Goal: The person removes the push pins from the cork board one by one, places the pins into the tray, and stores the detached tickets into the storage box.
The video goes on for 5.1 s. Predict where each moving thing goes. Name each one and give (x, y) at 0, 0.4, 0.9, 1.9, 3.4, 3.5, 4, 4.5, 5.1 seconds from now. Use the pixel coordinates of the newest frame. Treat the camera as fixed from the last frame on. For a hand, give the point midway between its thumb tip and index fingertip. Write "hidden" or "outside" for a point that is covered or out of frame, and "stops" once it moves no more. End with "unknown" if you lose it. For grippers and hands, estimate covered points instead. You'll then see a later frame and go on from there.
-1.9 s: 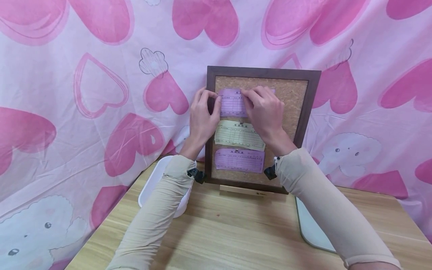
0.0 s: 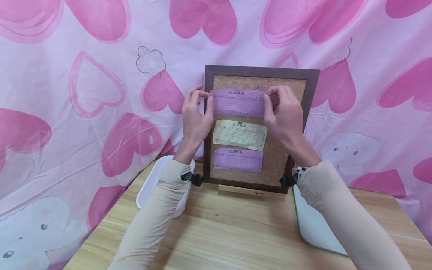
purple paper ticket: (240, 103) (236, 104) (228, 123) (202, 149) (213, 225) (213, 225) (212, 223) (212, 212) (214, 193)
small metal push pin: (265, 94) (286, 101) (305, 122) (318, 170) hidden hidden hidden hidden hidden
left hand: (210, 96) (206, 97) (198, 113) (179, 135) (212, 222) (212, 232) (214, 246) (216, 236) (212, 190)
right hand: (268, 95) (290, 102) (310, 124) (322, 171) (314, 178) (313, 178) (314, 178) (314, 180) (313, 185)

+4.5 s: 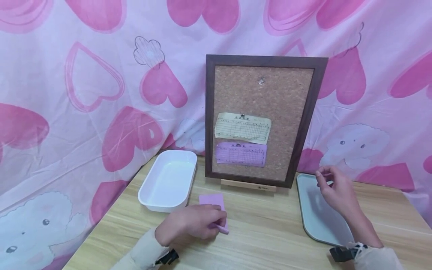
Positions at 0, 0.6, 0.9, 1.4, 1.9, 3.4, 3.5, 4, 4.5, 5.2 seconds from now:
purple paper ticket: (215, 208) (216, 189) (207, 181) (185, 179) (180, 180) (183, 183) stops
left hand: (219, 232) (214, 186) (205, 169) (185, 160) (184, 163) (195, 136) (197, 132) (209, 120) (218, 120) (222, 121)
right hand: (320, 175) (318, 180) (317, 185) (318, 191) (317, 190) (319, 163) (319, 157) (306, 137) (278, 129) (249, 120)

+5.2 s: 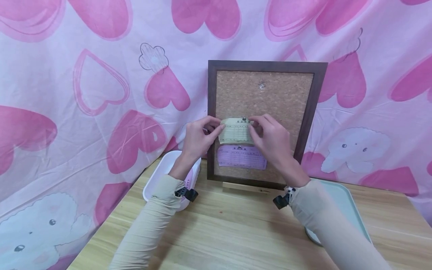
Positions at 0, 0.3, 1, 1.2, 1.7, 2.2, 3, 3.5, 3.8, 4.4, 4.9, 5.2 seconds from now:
pale yellow paper ticket: (243, 131) (242, 131) (240, 131) (240, 131) (240, 131) (242, 132) (239, 131) (230, 133) (223, 134) (206, 139) (194, 144) (189, 150)
small metal push pin: (244, 119) (244, 119) (244, 119) (244, 119) (243, 120) (246, 122) (274, 126) (287, 133) (295, 138) hidden hidden hidden
right hand: (250, 123) (246, 120) (246, 120) (245, 121) (244, 122) (247, 125) (277, 128) (290, 135) (299, 140) (313, 156) (320, 171) (323, 176)

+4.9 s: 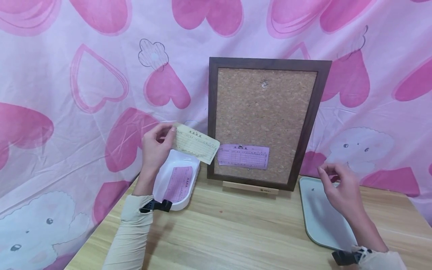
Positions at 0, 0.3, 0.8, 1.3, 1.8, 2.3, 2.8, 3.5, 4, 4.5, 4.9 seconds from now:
pale yellow paper ticket: (195, 143) (190, 149) (186, 160) (181, 178) (175, 182) (177, 185) (174, 179) stops
left hand: (174, 127) (173, 130) (177, 138) (183, 152) (181, 161) (182, 163) (190, 156) (201, 148) (207, 150) (217, 146) (220, 145)
right hand: (322, 171) (325, 176) (326, 182) (322, 196) (321, 199) (321, 197) (323, 196) (321, 182) (313, 175) (283, 169) (265, 160)

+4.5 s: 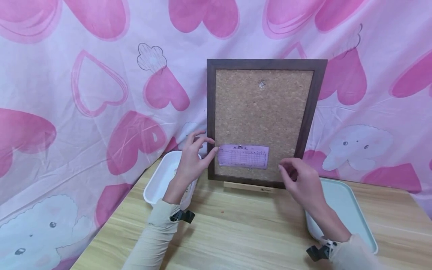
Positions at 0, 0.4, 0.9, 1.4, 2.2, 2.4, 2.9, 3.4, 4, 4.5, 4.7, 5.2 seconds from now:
small metal push pin: (240, 146) (240, 146) (240, 146) (241, 146) (239, 146) (239, 147) (238, 147) (239, 149) (257, 151) (282, 154) (294, 158) (310, 167)
right hand: (283, 168) (264, 160) (249, 152) (243, 149) (241, 149) (241, 149) (240, 151) (241, 153) (259, 155) (286, 157) (298, 162) (314, 171)

